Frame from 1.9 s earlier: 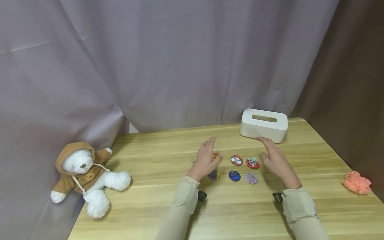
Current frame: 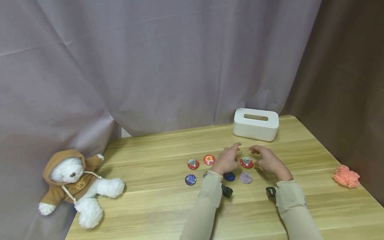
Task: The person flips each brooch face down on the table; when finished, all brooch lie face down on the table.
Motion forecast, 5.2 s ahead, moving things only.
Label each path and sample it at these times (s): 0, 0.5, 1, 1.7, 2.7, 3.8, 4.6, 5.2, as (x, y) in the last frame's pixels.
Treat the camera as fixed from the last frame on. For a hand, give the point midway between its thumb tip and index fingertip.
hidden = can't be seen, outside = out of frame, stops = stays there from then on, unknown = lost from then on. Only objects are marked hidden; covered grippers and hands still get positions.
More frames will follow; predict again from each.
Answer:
left hand: (245, 153) (249, 160) (248, 166) (247, 162) (248, 160) (250, 162) (247, 154) (236, 152)
right hand: (257, 156) (257, 162) (255, 164) (255, 161) (258, 160) (256, 162) (257, 157) (245, 153)

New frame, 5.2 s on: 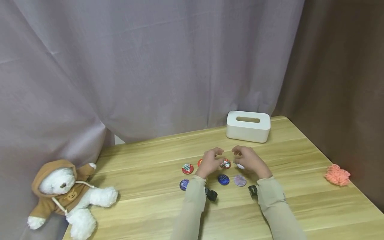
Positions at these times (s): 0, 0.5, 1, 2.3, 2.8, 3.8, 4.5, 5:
left hand: (230, 154) (227, 160) (228, 162) (226, 159) (226, 161) (227, 162) (227, 162) (224, 152)
right hand: (239, 155) (233, 160) (232, 164) (234, 159) (235, 159) (234, 162) (235, 161) (231, 149)

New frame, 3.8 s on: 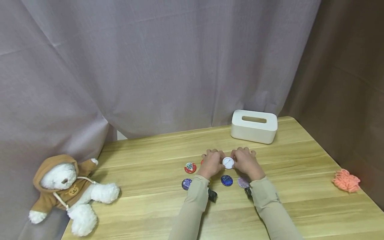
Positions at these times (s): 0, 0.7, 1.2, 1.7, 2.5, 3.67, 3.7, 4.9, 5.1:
left hand: (231, 163) (231, 162) (228, 153) (222, 152) (207, 159) (208, 165) (208, 165) (207, 159) (208, 158)
right hand: (238, 163) (239, 162) (236, 149) (229, 149) (215, 160) (216, 164) (216, 164) (216, 158) (217, 158)

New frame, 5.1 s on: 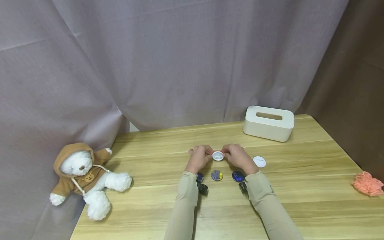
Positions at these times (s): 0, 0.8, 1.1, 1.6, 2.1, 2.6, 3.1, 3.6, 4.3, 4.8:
left hand: (219, 154) (221, 155) (222, 156) (222, 159) (224, 160) (221, 154) (214, 149) (205, 154) (204, 162) (204, 163)
right hand: (229, 154) (231, 155) (232, 155) (231, 158) (229, 160) (229, 153) (223, 150) (213, 155) (212, 163) (212, 163)

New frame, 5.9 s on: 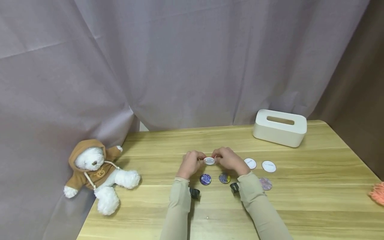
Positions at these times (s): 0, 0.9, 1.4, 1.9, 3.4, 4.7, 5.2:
left hand: (213, 160) (214, 162) (213, 163) (213, 163) (210, 164) (209, 181) (209, 183)
right hand: (220, 159) (222, 161) (222, 164) (223, 164) (217, 164) (216, 182) (216, 183)

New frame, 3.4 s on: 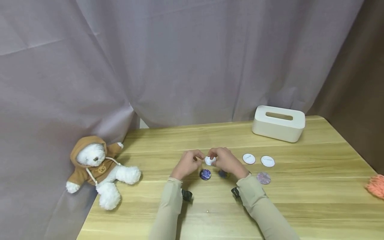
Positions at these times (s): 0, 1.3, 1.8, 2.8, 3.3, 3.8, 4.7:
left hand: (209, 160) (209, 177) (209, 178) (210, 174) stops
right hand: (216, 160) (216, 177) (216, 178) (219, 172) (219, 172) (218, 172) (217, 169)

